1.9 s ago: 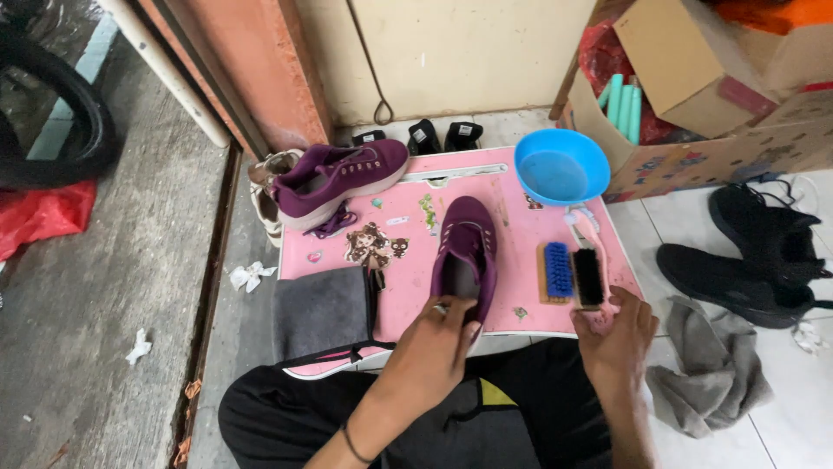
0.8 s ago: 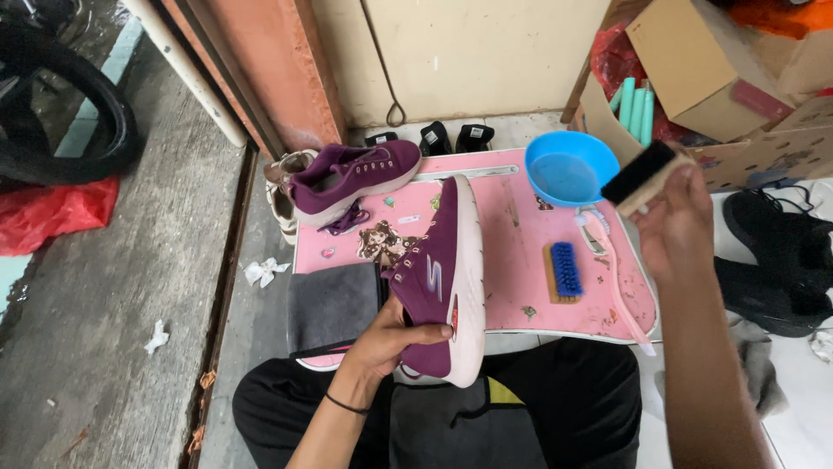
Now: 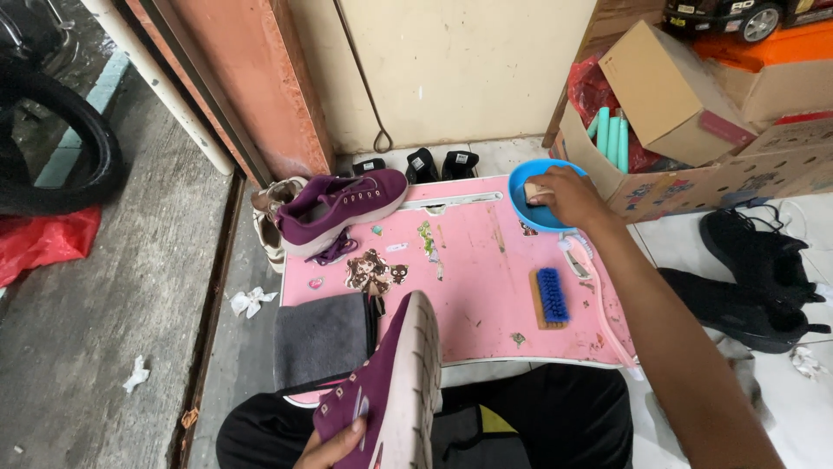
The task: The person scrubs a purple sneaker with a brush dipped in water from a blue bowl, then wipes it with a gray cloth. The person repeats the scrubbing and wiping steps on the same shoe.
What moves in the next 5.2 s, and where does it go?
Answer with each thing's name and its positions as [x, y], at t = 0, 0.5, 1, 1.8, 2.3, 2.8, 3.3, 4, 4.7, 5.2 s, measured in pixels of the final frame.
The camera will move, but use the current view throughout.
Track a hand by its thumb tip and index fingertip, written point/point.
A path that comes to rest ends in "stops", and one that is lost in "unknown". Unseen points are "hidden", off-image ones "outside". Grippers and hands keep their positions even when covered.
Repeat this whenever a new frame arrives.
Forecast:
purple sneaker with white sole: [388, 391] [375, 387] [377, 388] [387, 384] [392, 375] [400, 363] [416, 347] [429, 329] stops
wooden brush with black bristles: [539, 193] [539, 192] [577, 136] [602, 131] [570, 169] [610, 153] [606, 165] [474, 315] [487, 297] [493, 283]
left hand: [363, 421]/[361, 397] [360, 423]/[362, 400] [368, 421]/[363, 403] [382, 418]/[376, 396] [375, 392]/[370, 374] [384, 356]/[397, 348] [405, 335]/[417, 322] [441, 311]/[444, 300] [438, 318]/[439, 324] [437, 320]/[442, 327]
right hand: [534, 195]/[526, 183] [533, 198]/[528, 179] [583, 125]/[581, 107] [615, 148]/[629, 113] [575, 164]/[579, 148] [620, 158]/[641, 134] [615, 170]/[622, 144] [459, 359]/[450, 312] [465, 327]/[484, 266] [475, 308]/[484, 276]

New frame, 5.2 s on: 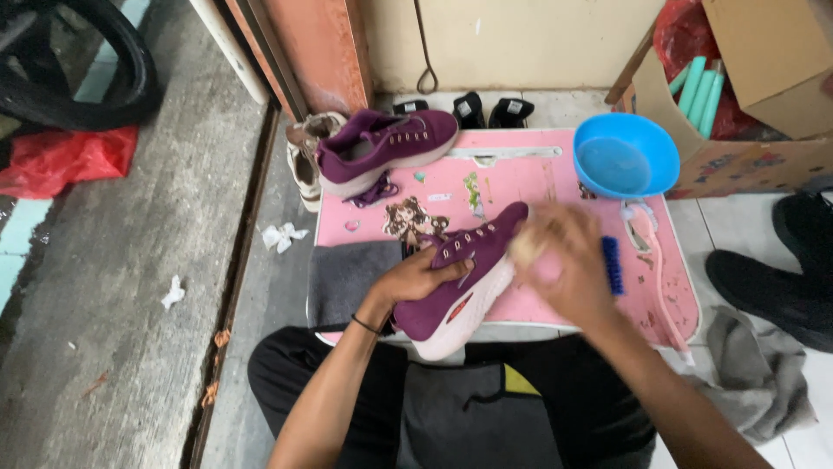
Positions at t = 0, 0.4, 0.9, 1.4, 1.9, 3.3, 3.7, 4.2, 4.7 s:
wooden brush with black bristles: [535, 241] [546, 227] [497, 292] [529, 236] [510, 259] [538, 212] [536, 221] [522, 257] [543, 211]
right hand: [512, 266]/[527, 232] [519, 245]/[527, 211] [462, 326]/[475, 283] [505, 259]/[520, 228] [474, 296]/[485, 260] [517, 229]/[522, 200] [517, 238]/[519, 215] [498, 286]/[497, 252] [526, 220]/[525, 197]

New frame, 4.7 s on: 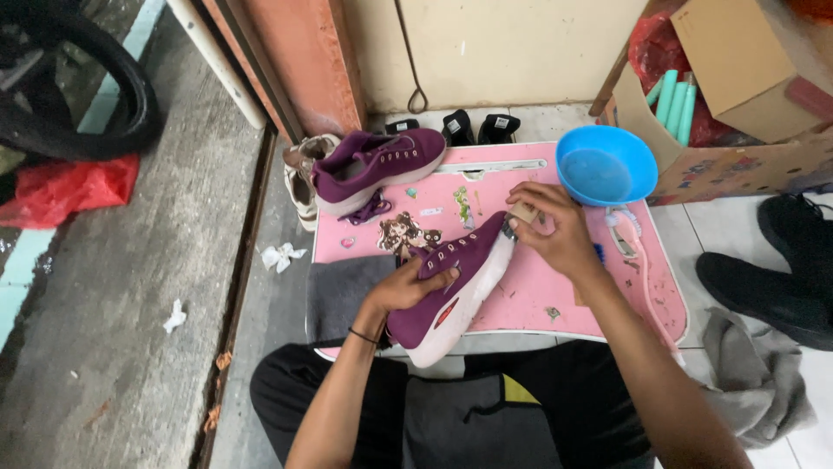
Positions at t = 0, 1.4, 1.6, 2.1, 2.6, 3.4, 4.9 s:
purple sneaker with white sole: [453, 288] [447, 278] [447, 278] [451, 269] [447, 276] [451, 274] [456, 271]
wooden brush with black bristles: [526, 216] [483, 266] [465, 289] [438, 319] [467, 280] [468, 277] [447, 331]
left hand: [457, 279]/[458, 287] [450, 274]/[453, 279] [452, 271]/[454, 276] [450, 266]/[458, 268] [450, 267]/[452, 273] [452, 268]/[461, 265] [458, 265]/[465, 266]
right hand: [510, 226]/[508, 203] [462, 291]/[468, 257] [444, 313]/[457, 274] [412, 351]/[413, 323] [442, 307]/[456, 270] [439, 301]/[448, 269] [425, 367]/[424, 335]

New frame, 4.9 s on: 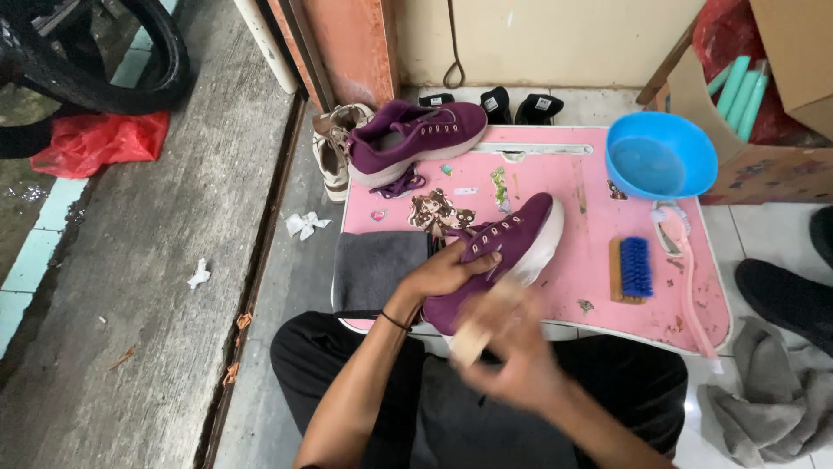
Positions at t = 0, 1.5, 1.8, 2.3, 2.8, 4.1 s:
wooden brush with black bristles: [484, 326] [503, 313] [496, 323] [528, 285] [514, 287] [520, 266]
right hand: [458, 360]/[460, 328] [474, 347]/[482, 318] [460, 356]/[473, 326] [489, 315]/[518, 275] [488, 326]/[515, 272] [488, 289]/[496, 261]

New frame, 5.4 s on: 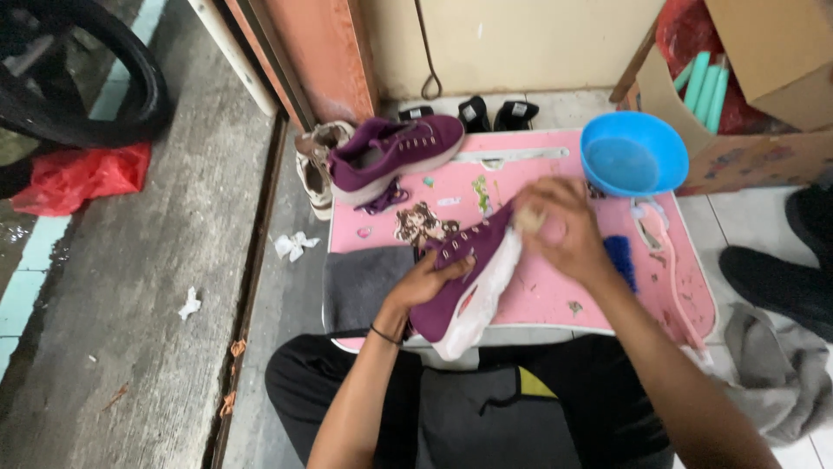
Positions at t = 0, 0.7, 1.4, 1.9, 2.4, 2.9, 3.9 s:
wooden brush with black bristles: [536, 215] [518, 240] [517, 233] [482, 304] [514, 247] [461, 324] [469, 306]
right hand: [520, 233]/[519, 212] [495, 263]/[503, 239] [489, 256]/[494, 230] [456, 334]/[455, 312] [478, 269]/[488, 243] [437, 357]/[435, 330] [436, 352]/[447, 293]

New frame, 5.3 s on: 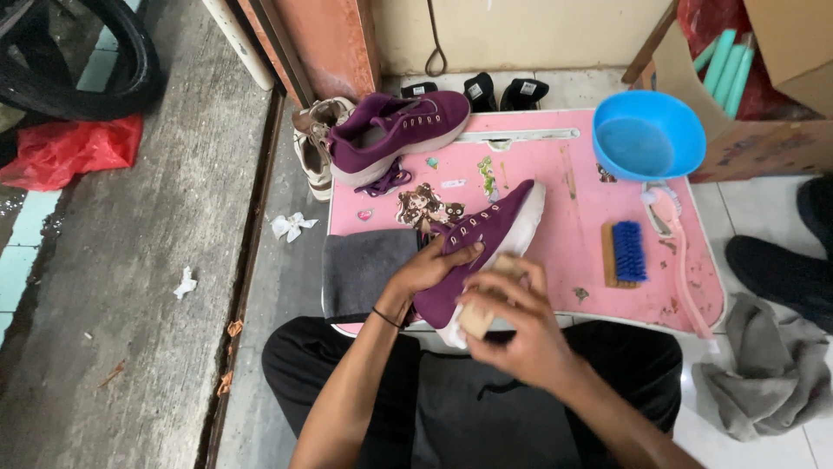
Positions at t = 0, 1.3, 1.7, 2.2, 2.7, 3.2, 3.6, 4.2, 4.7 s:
purple sneaker with white sole: [479, 258] [470, 265] [474, 268] [488, 252] [479, 243] [480, 240] stops
wooden brush with black bristles: [489, 297] [773, 301] [783, 304] [525, 307] [505, 247] [489, 282] [485, 303] [480, 315] [478, 319]
left hand: [481, 249]/[487, 251] [465, 244]/[462, 233] [473, 248]/[481, 248] [487, 229]/[494, 243] [491, 232]/[493, 241] [482, 237]/[488, 243] [487, 231]/[491, 242] stops
right hand: [460, 329]/[458, 299] outside/[791, 289] outside/[787, 288] [515, 339]/[510, 298] [485, 275]/[481, 240] [473, 322]/[473, 286] [469, 354]/[456, 313] [472, 315]/[471, 291] [456, 343]/[447, 340]

